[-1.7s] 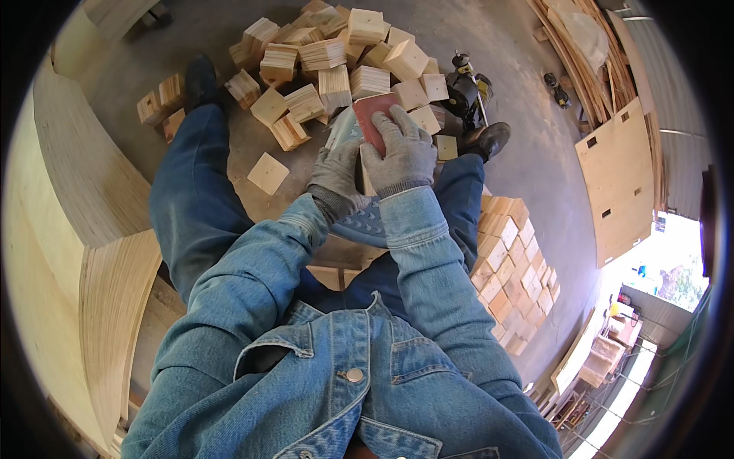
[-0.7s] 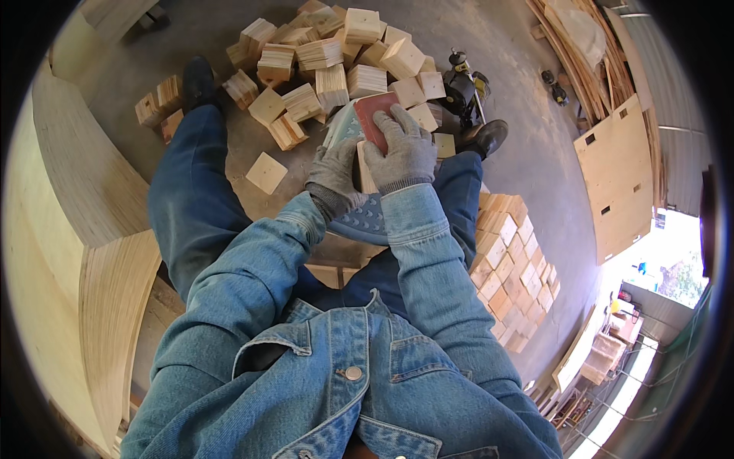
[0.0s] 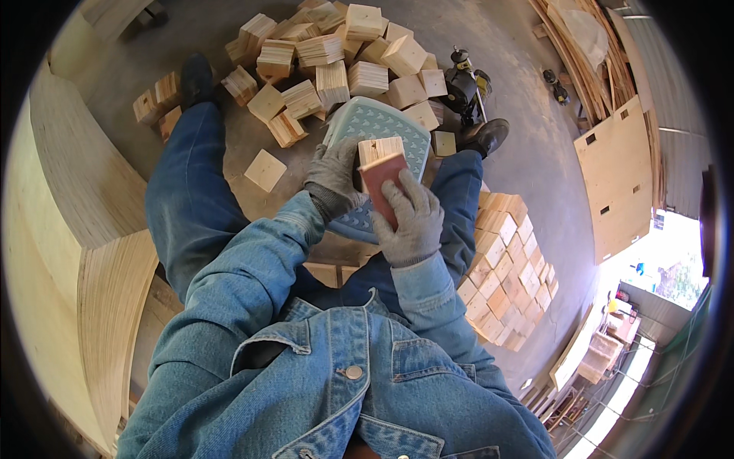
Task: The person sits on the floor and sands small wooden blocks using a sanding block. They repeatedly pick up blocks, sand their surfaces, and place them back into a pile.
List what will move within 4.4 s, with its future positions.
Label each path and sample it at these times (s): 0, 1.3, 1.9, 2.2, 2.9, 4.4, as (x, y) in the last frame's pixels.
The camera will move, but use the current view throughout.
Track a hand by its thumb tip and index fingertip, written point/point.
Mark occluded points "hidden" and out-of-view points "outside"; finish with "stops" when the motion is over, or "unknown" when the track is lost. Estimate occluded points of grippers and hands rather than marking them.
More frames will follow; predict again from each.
layered wooden block: (378, 157) (383, 164) (384, 164) (383, 178) (385, 156) (385, 163)
red sanding block: (387, 187) (406, 114) (424, 193) (417, 201) (420, 210) (407, 201)
left hand: (373, 190)/(362, 140) (370, 189)/(363, 140) (383, 198)/(365, 137) (377, 208)/(366, 155) (374, 187)/(361, 127) (383, 190)/(370, 139)
right hand: (379, 217)/(386, 185) (398, 136)/(413, 110) (413, 204)/(434, 185) (406, 210)/(427, 191) (407, 220)/(428, 200) (389, 226)/(402, 194)

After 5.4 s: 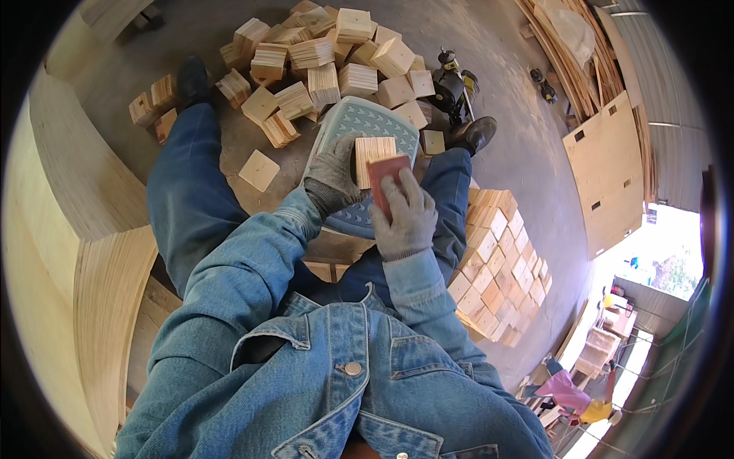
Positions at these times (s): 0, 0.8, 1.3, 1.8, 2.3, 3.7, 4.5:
red sanding block: (391, 186) (386, 144) (374, 167) (388, 135) (378, 162) (381, 102) (392, 117)
left hand: (377, 188)/(360, 136) (377, 185)/(364, 136) (374, 184)/(369, 149) (382, 183)/(366, 137) stops
right hand: (377, 212)/(386, 180) (373, 168)/(383, 136) (361, 195)/(367, 164) (373, 157)/(383, 127) (369, 189)/(373, 157) (372, 125)/(382, 97) (379, 137)/(388, 111)

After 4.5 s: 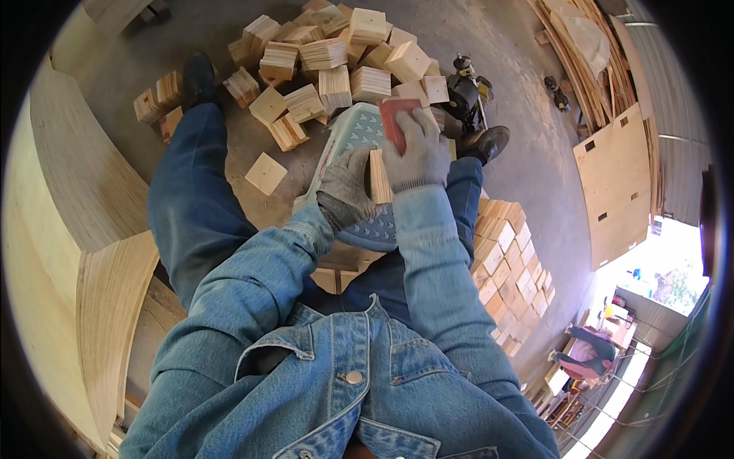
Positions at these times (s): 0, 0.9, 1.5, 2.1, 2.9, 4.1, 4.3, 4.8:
red sanding block: (401, 124) (404, 163) (415, 183) (412, 139) (417, 233) (414, 213) (412, 239) (416, 224)
right hand: (388, 145)/(397, 117) (392, 185)/(401, 155) (402, 198)/(423, 169) (412, 138)/(418, 121) (422, 236)/(425, 214) (415, 209)/(419, 195) (416, 234)/(420, 219) (419, 222)/(423, 205)

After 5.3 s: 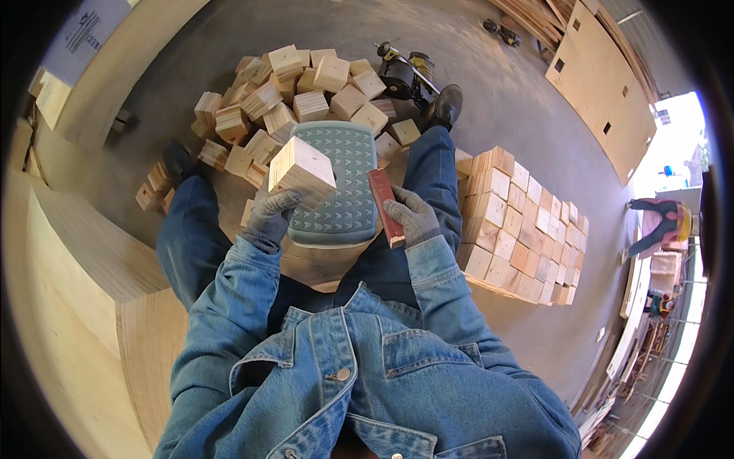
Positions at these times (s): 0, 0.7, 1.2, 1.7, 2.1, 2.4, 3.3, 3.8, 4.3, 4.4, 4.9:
layered wooden block: (302, 172) (320, 183) (321, 187) (318, 186) (323, 187) (321, 186) (324, 185) (324, 186) (323, 178) stops
red sanding block: (387, 208) (376, 212) (366, 211) (363, 212) (366, 211) (362, 211) (369, 208) (364, 203) (366, 204) (370, 210) (373, 214)
left hand: (293, 194)/(293, 164) (332, 208)/(305, 169) (330, 215)/(306, 172) (331, 217)/(304, 170) (330, 216)/(308, 171) (328, 214)/(304, 172) (331, 216)/(309, 172) (318, 194)/(302, 170) (321, 199)/(303, 162) (323, 203)/(299, 162) (335, 203)/(311, 162)
right hand: (386, 203)/(388, 189) (374, 209)/(378, 195) (364, 211)/(366, 193) (361, 213)/(366, 197) (361, 208)/(367, 195) (358, 210)/(365, 195) (367, 203)/(372, 193) (361, 198)/(366, 187) (363, 204)/(369, 188) (365, 209)/(370, 193) (369, 213)/(376, 196)

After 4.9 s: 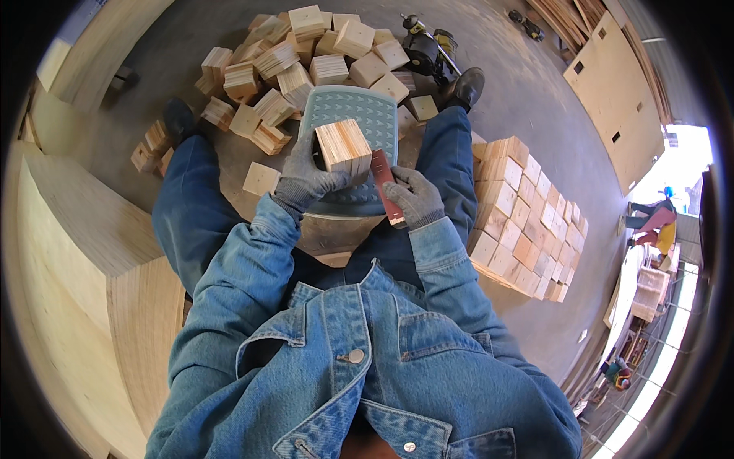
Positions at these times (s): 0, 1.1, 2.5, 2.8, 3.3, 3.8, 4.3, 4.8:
layered wooden block: (343, 148) (358, 145) (358, 137) (346, 145) (359, 139) (351, 141) (359, 137) (352, 144)
red sanding block: (388, 188) (396, 134) (376, 171) (352, 118) (387, 165) (352, 85) (377, 166) (355, 90)
left hand: (351, 173)/(327, 127) (360, 177)/(335, 125) (364, 168)/(338, 119) stops
right hand: (385, 187)/(392, 170) (386, 152)/(399, 121) (370, 196)/(371, 164) (348, 142)/(349, 113) (374, 189)/(377, 158) (344, 108)/(345, 82) (366, 193)/(366, 163) (346, 116)/(348, 90)

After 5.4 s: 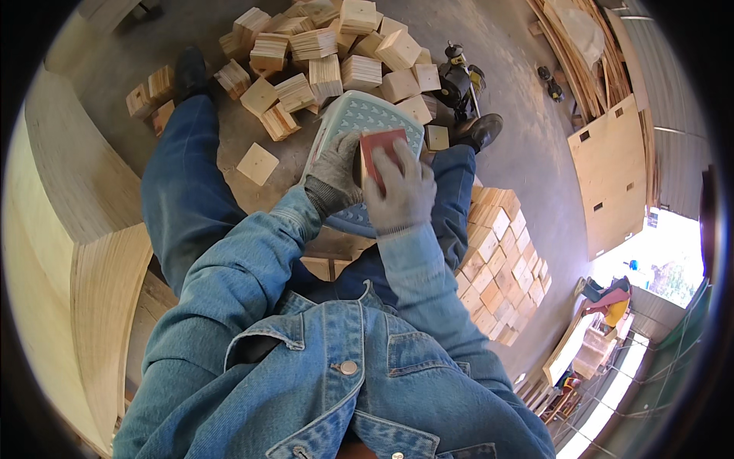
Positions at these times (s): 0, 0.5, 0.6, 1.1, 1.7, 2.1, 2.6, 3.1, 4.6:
red sanding block: (385, 157) (396, 160) (403, 188) (401, 114) (410, 196) (406, 107) (414, 201) (402, 111) (417, 206)
right hand: (372, 182)/(378, 152) (380, 180)/(389, 150) (385, 208)/(396, 178) (388, 137)/(398, 110) (393, 216)/(404, 188) (393, 125)/(403, 100) (397, 216)/(412, 188) (392, 125)/(404, 99) (404, 215)/(421, 189)

